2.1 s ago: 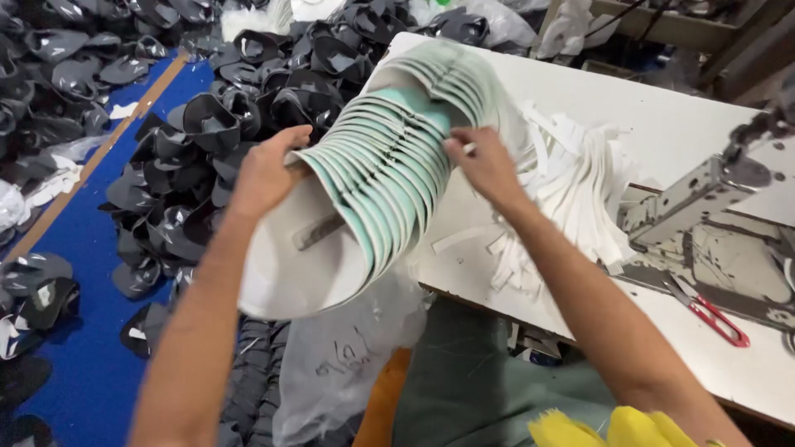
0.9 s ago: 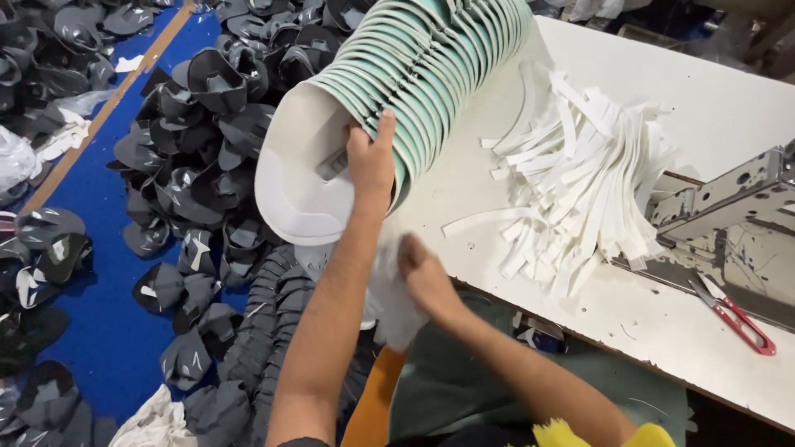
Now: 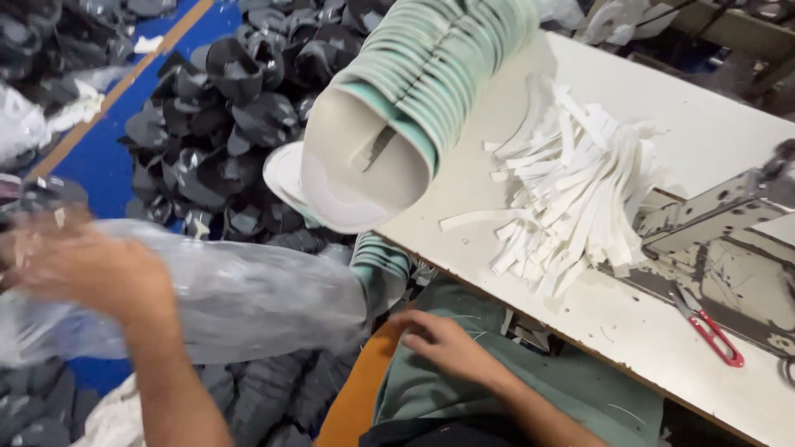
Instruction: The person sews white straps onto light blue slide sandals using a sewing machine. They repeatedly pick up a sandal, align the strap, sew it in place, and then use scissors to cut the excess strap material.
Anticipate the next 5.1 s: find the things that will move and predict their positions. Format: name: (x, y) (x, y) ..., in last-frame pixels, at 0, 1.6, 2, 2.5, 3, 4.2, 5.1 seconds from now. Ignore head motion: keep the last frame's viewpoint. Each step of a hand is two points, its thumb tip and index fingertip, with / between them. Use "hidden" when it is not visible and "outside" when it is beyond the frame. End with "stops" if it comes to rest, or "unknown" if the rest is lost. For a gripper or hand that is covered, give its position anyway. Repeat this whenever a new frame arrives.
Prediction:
clear plastic bag: (217, 298) hidden (256, 182) stops
pile of white straps: (574, 189) (574, 189) (574, 189) (531, 183) (507, 138) (497, 157) (497, 157)
light blue shoe upper: hidden hidden (701, 383) (623, 400) (610, 375) (663, 383) (654, 372)
white strap: hidden hidden hidden hidden hidden (647, 382) (628, 374)
right hand: (406, 339)/(393, 321) outside (769, 393)/(748, 373) (684, 381)/(666, 371) (659, 360)/(644, 349) (676, 365)/(657, 356) (651, 356)/(643, 356)

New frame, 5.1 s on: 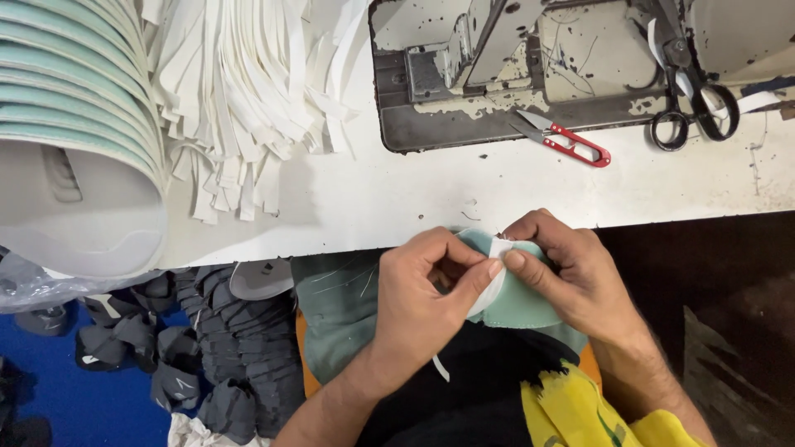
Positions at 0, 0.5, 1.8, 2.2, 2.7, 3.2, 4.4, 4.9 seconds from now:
light blue shoe upper: (509, 283) (499, 287) (545, 84) (543, 81) (544, 89) (536, 103) (531, 101) (528, 106)
white strap: (482, 300) (484, 310) (483, 118) (485, 116) (492, 116) (486, 126) (475, 122) (474, 124)
left hand: (498, 265)/(479, 270) (502, 264)/(482, 256) (517, 3)/(510, 17) outside/(505, 17) (523, 22)/(497, 19) (524, 31)/(497, 22) (510, 6)/(491, 4) (508, 11)/(494, 11)
right hand: (508, 256)/(509, 250) (506, 260)/(507, 251) (569, 42)/(544, 4) (564, 45)/(539, 9) (568, 44)/(543, 11) outside (782, 75)/outside (697, 146)/(791, 16)

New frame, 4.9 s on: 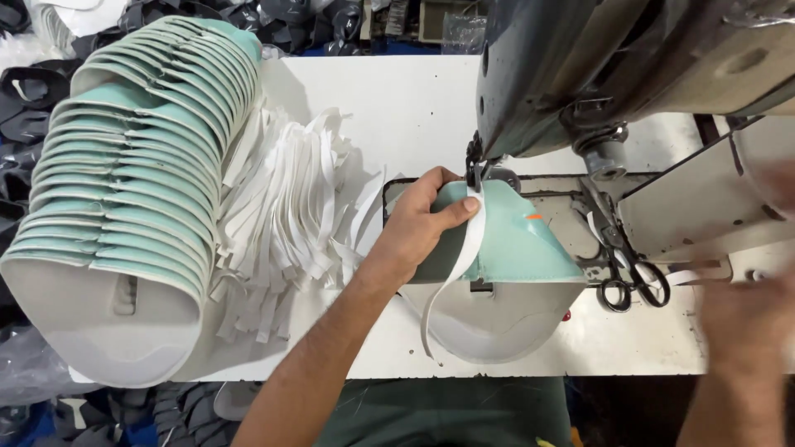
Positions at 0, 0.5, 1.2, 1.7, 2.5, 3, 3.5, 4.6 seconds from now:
light blue shoe upper: (492, 263) (502, 262) (507, 280) (506, 285) (515, 280) (592, 284) (592, 284) (498, 222)
white strap: (457, 271) (463, 270) (469, 271) (467, 277) (472, 269) (530, 281) (530, 281) (471, 223)
left hand: (478, 203)/(470, 198) (477, 213)/(464, 199) (478, 213)/(463, 209) (480, 212)/(466, 209) (479, 205)/(463, 198) outside outside (467, 225)/(471, 170)
right hand: (618, 294)/(649, 220) (605, 285)/(604, 226) outside outside outside outside outside (511, 200)/(509, 178)

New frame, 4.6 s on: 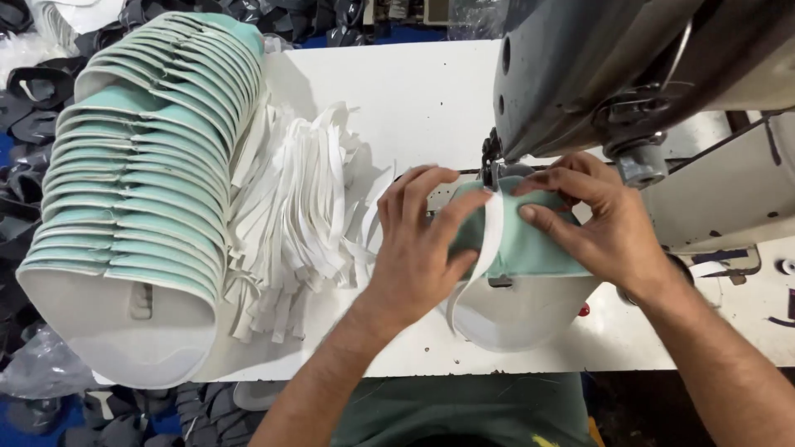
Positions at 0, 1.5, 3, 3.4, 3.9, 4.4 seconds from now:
light blue shoe upper: (515, 255) (514, 240) (521, 245) (529, 236) (528, 232) (524, 226)
white strap: (484, 255) (484, 251) (495, 240) (513, 194) (515, 192) (513, 181)
left hand: (479, 248)/(483, 193) (473, 224)/(488, 216) (459, 181)/(451, 156) (493, 226)/(483, 211) (483, 192)/(484, 196) (474, 186)/(476, 190)
right hand: (526, 218)/(523, 193) (524, 202)/(516, 184) (544, 259)/(568, 197) (532, 186)/(538, 163) (523, 191)/(532, 159) (523, 173)/(530, 167)

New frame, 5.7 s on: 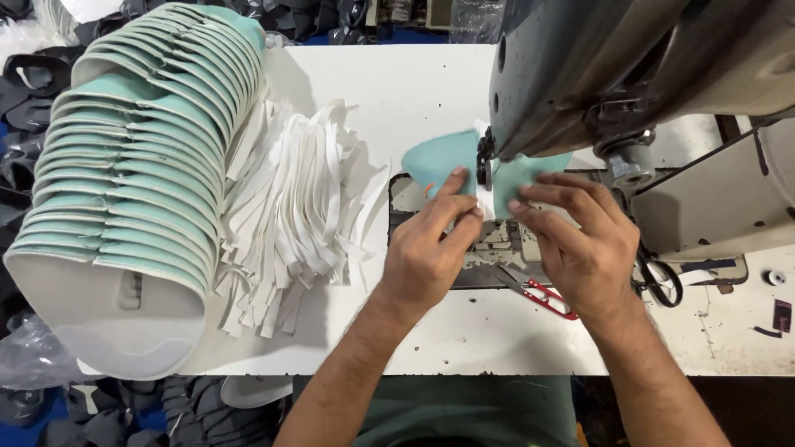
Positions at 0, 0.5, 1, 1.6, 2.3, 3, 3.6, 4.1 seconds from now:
light blue shoe upper: (482, 171) (471, 145) (468, 147) (454, 159) (459, 146) (470, 154) (440, 144) (449, 148)
white strap: (483, 174) (485, 129) (485, 124) (473, 135) (473, 116) (455, 94) (443, 137) (447, 136)
left hand: (473, 213)/(474, 215) (476, 187)/(468, 192) (478, 184)/(468, 189) (430, 248)/(424, 227) (466, 86)/(479, 75) (448, 72)/(445, 57) (435, 154)/(430, 130) (441, 144)/(441, 121)
right hand: (524, 207)/(517, 205) (629, 216)/(650, 184) (778, 229)/outside (622, 287)/(631, 262) (539, 158)/(537, 134) (512, 118)/(503, 101) (479, 104)/(474, 92) (483, 93)/(477, 91)

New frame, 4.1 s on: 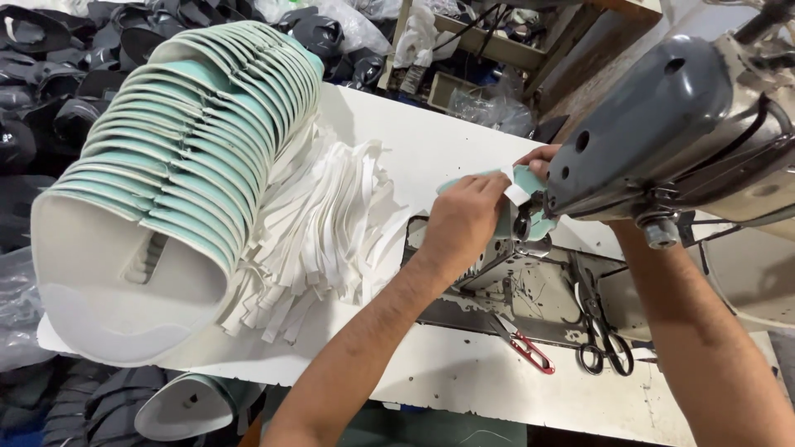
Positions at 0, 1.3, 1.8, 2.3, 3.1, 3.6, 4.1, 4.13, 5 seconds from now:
white strap: (514, 191) (523, 179) (518, 180) (510, 194) (526, 180) (518, 196) stops
light blue shoe upper: hidden hidden hidden hidden hidden (133, 291) (105, 279) (87, 295) (483, 432)
left hand: (501, 196)/(508, 178) (510, 202)/(491, 165) (514, 200)/(497, 172) (510, 227)/(516, 199) (521, 202)/(512, 172) (482, 233)/(475, 215) (158, 224)/(165, 227) (161, 219)/(180, 225) (374, 271)/(356, 260)
right hand: (535, 166)/(521, 163) (543, 172)/(529, 160) (520, 175)/(515, 170) (510, 164)/(516, 175) (547, 173)/(541, 169) (542, 316)/(548, 306) (225, 328)/(206, 274) (199, 321)/(178, 264) (515, 407)/(511, 394)

